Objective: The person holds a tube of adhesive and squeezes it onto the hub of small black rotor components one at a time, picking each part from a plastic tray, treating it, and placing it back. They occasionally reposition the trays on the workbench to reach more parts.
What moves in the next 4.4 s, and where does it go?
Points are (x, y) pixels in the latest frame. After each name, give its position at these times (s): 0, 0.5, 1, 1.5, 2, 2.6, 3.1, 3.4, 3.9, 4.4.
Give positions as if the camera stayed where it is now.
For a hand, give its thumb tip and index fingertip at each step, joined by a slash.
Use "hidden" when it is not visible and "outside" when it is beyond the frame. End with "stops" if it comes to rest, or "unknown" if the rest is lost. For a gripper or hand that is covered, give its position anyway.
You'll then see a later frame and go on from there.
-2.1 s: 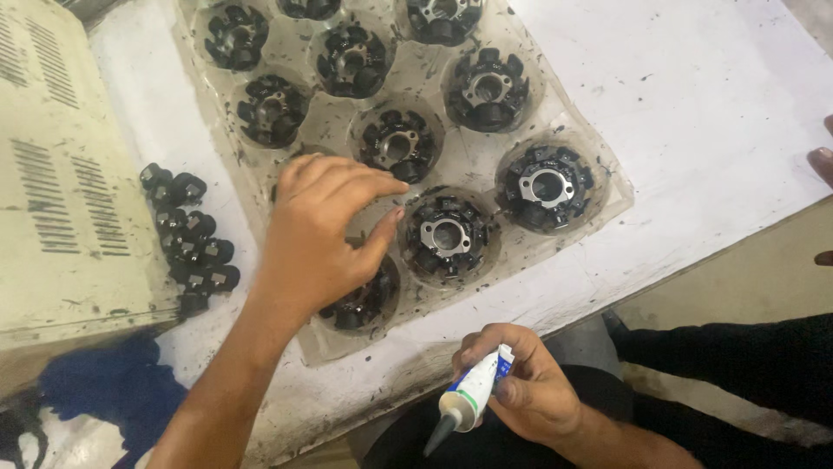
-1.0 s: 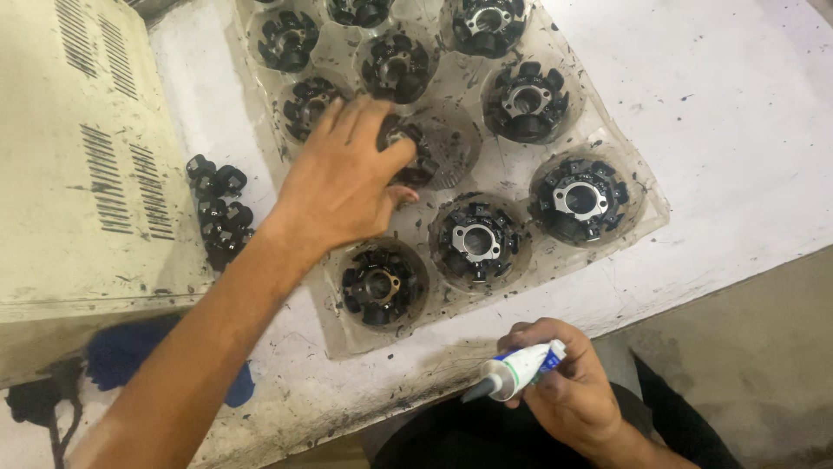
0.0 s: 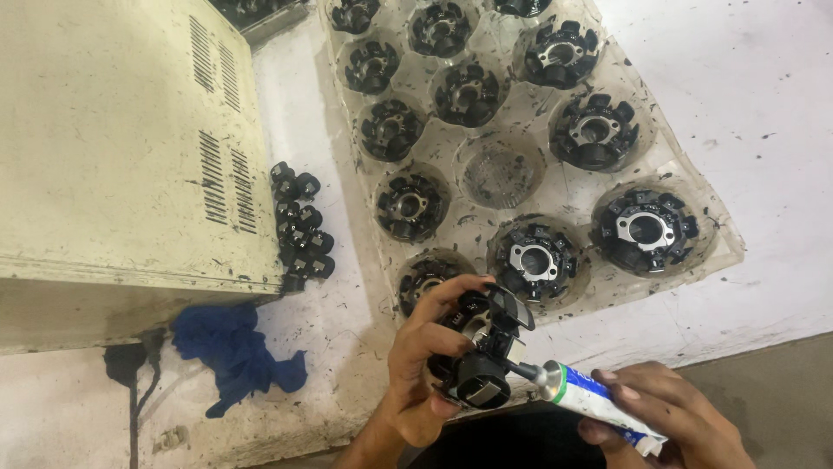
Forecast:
white and blue adhesive tube: (592, 403) (579, 414) (649, 355) (637, 347) (579, 366) (327, 421) (245, 410) (255, 385) stops
clear plastic tray of rotors: (501, 143) (501, 143) (501, 143) (501, 143) (501, 143) (501, 143) (501, 143) (501, 143) (501, 143) (486, 130)
black rotor with metal hub: (479, 345) (477, 341) (456, 218) (491, 167) (507, 171) (507, 171) (507, 171) (507, 171) (507, 171) (507, 196)
left hand: (448, 399)/(468, 347) (456, 391)/(472, 347) (458, 259)/(464, 231) (497, 210)/(491, 184) (454, 316)/(443, 267) (306, 440)/(307, 416) (225, 417)/(198, 422) (405, 410)/(397, 414) (524, 301)/(511, 295) (526, 297)/(504, 297)
right hand: (596, 422)/(618, 387) (588, 447)/(604, 421) (667, 386)/(681, 348) (683, 382)/(648, 334) (616, 407)/(583, 358) outside/(406, 417) (473, 445)/(464, 422) (537, 174)/(540, 162) outside outside

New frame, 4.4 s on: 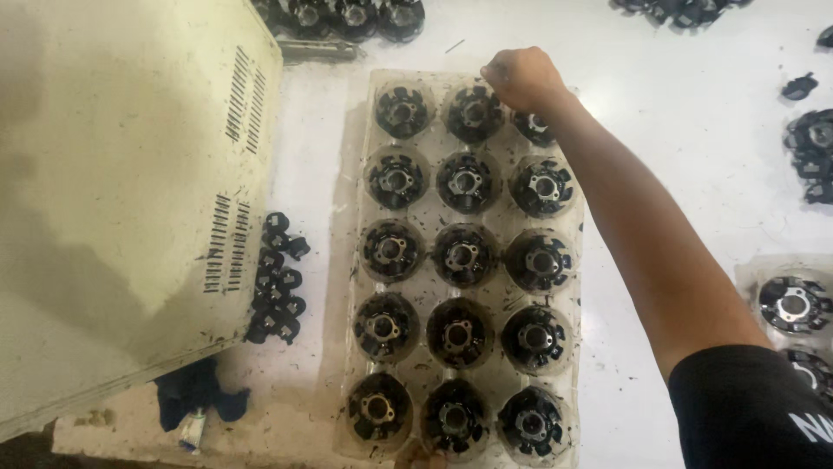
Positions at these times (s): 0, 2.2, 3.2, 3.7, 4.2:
clear plastic tray of rotors: (463, 258) outside outside outside outside
black rotor with metal hub: (458, 335) outside outside outside outside
left hand: (443, 422)/(427, 404) (580, 453)/(611, 418) outside outside outside
right hand: (483, 68)/(494, 71) outside outside outside outside

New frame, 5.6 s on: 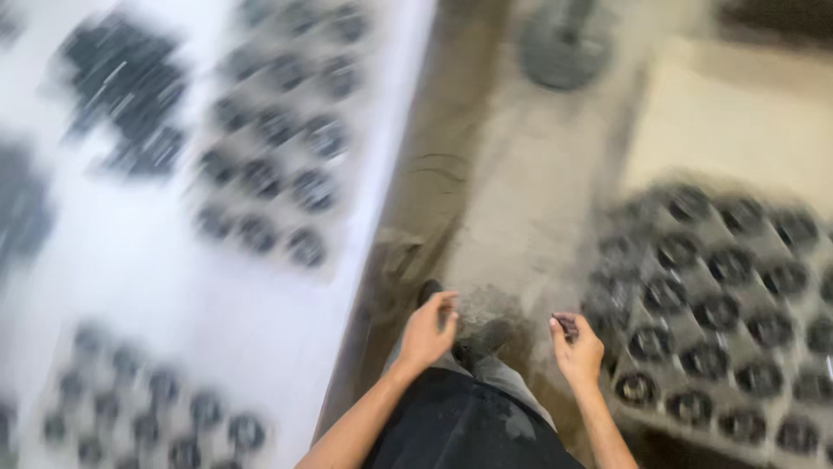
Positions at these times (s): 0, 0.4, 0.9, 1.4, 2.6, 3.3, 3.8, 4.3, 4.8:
white and blue adhesive tube: hidden outside outside outside outside (263, 306) (313, 206) (401, 24) outside
clear plastic tray of rotors: (150, 423) (150, 423) (150, 423) (160, 417) (184, 456) stops
left hand: (453, 317)/(453, 295) (294, 392)/(286, 381) outside outside outside (249, 306)/(228, 289) (274, 259)/(244, 243) (328, 105)/(321, 81) (339, 43)/(319, 47)
right hand: (554, 322)/(560, 317) (366, 283)/(371, 272) (255, 354)/(256, 344) (247, 356)/(241, 348) (219, 412)/(213, 393) (289, 277)/(286, 297) (324, 206)/(319, 199) (412, 21)/(412, 16) outside

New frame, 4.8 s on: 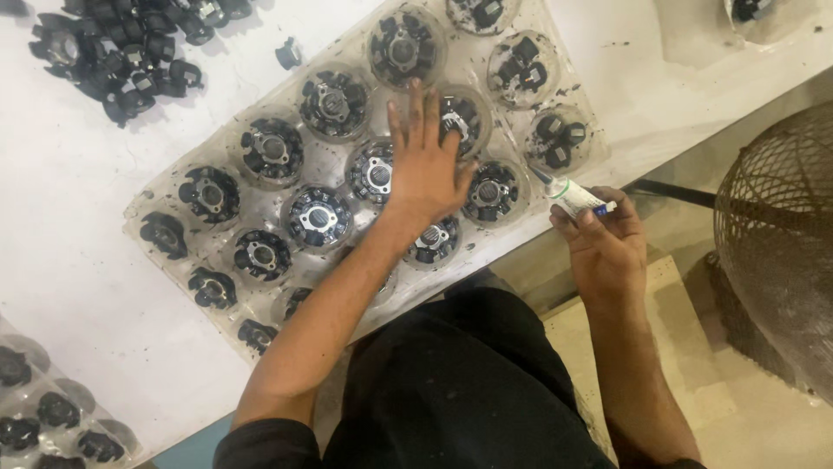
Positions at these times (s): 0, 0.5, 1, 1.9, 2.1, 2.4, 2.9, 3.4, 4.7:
white and blue adhesive tube: (575, 198) (525, 227) (527, 313) (506, 336) (507, 339) (504, 337) (487, 324) (473, 318) (571, 162)
black rotor with metal hub: (453, 122) (349, 291) (242, 306) (278, 334) (283, 338) (289, 331) (309, 318) (302, 306) (435, 114)
left hand: (471, 161)/(447, 136) (374, 352)/(322, 254) (254, 341)/(315, 261) (281, 338)/(335, 295) (280, 341)/(334, 293) (277, 335)/(315, 296) (280, 312)/(320, 259) (271, 293)/(311, 251) (352, 124)/(329, 103)
right hand: (588, 216)/(597, 193) (545, 247)/(559, 228) (532, 311)/(552, 307) (510, 343)/(525, 353) (513, 352)/(523, 357) (512, 360)/(533, 354) (492, 348)/(515, 348) (480, 334)/(502, 341) (604, 175)/(614, 156)

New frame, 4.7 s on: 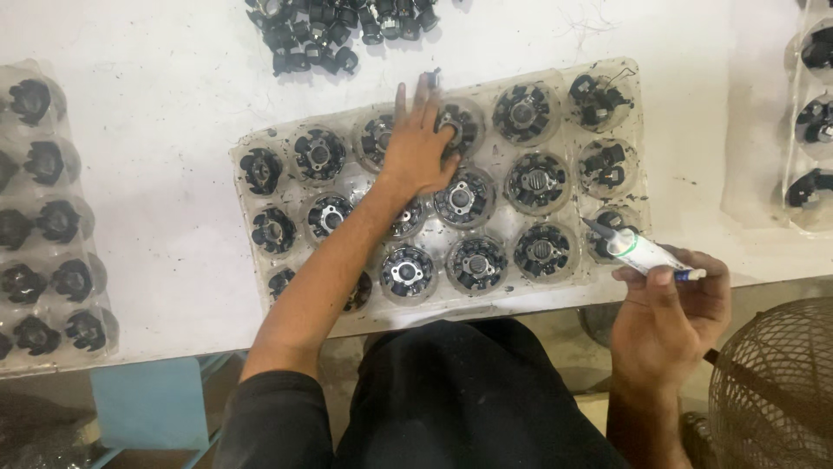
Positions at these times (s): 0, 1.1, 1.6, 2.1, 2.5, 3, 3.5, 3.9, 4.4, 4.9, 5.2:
white and blue adhesive tube: (642, 254) (534, 335) (518, 350) (523, 352) (531, 340) (526, 335) (517, 322) (613, 305) (647, 286) (635, 242) (559, 299)
black rotor with metal hub: (452, 128) (316, 321) (286, 353) (292, 339) (349, 307) (361, 291) (396, 272) (447, 124) stops
black rotor with metal hub: (523, 113) (523, 113) (523, 113) (523, 113) (523, 113) (523, 113) (523, 113) (523, 113) (529, 107) (450, 182) (354, 228)
left hand: (458, 158)/(447, 135) (342, 318)/(396, 272) (318, 332)/(382, 285) (318, 321)/(359, 274) (333, 283)/(376, 229) (337, 273)/(382, 229) (360, 253)/(403, 226) (438, 96)/(440, 89) (510, 139)/(517, 114) (446, 201)/(452, 155) (375, 250)/(399, 164)
right hand: (667, 273)/(678, 262) (546, 347)/(569, 356) (531, 358)/(549, 374) (535, 361)/(557, 371) (543, 348)/(572, 367) (537, 353)/(557, 362) (529, 339)/(553, 345) (630, 316)/(673, 318) (674, 297)/(703, 293) (647, 271)/(668, 261) (565, 313)/(596, 304)

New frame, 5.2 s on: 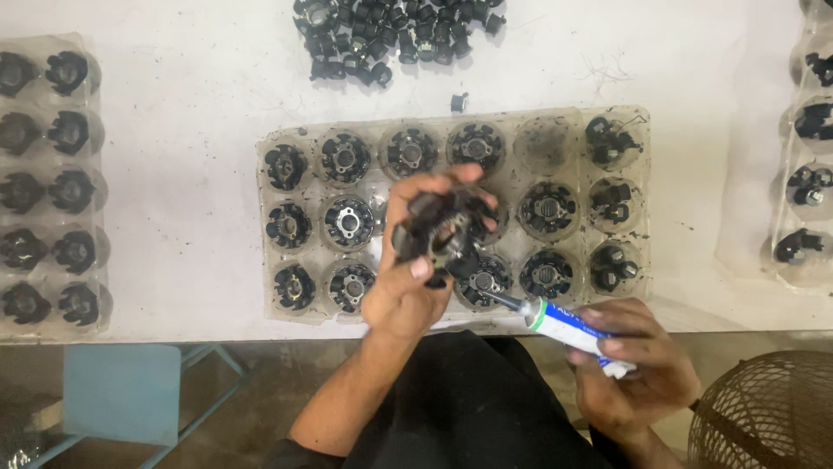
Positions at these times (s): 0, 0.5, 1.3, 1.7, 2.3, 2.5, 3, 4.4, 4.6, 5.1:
white and blue adhesive tube: (569, 328) (554, 361) (561, 364) (562, 359) (567, 349) (568, 349) (567, 348) (627, 283) (618, 271) (561, 347)
black rotor with metal hub: (445, 234) (453, 293) (452, 286) (457, 275) (467, 272) (469, 273) (474, 271) (542, 146) stops
black rotor with metal hub: (476, 212) (476, 212) (476, 212) (476, 212) (476, 212) (476, 212) (476, 212) (476, 214) (485, 271) (422, 261)
left hand: (420, 258)/(446, 183) (435, 309)/(478, 266) (436, 282)/(479, 250) (406, 261)/(454, 217) (424, 261)/(470, 225) (423, 255)/(472, 226) (423, 252)/(481, 229) (493, 254)/(478, 227) (488, 287)/(475, 276) (402, 285)/(427, 221)
right hand: (572, 342)/(604, 337) (560, 377)/(586, 386) (571, 378)/(593, 393) (569, 373)/(591, 387) (572, 363)/(597, 381) (566, 368)/(598, 382) (576, 359)/(596, 372) (649, 295)/(656, 282) (632, 294)/(648, 280) (563, 351)/(605, 357)

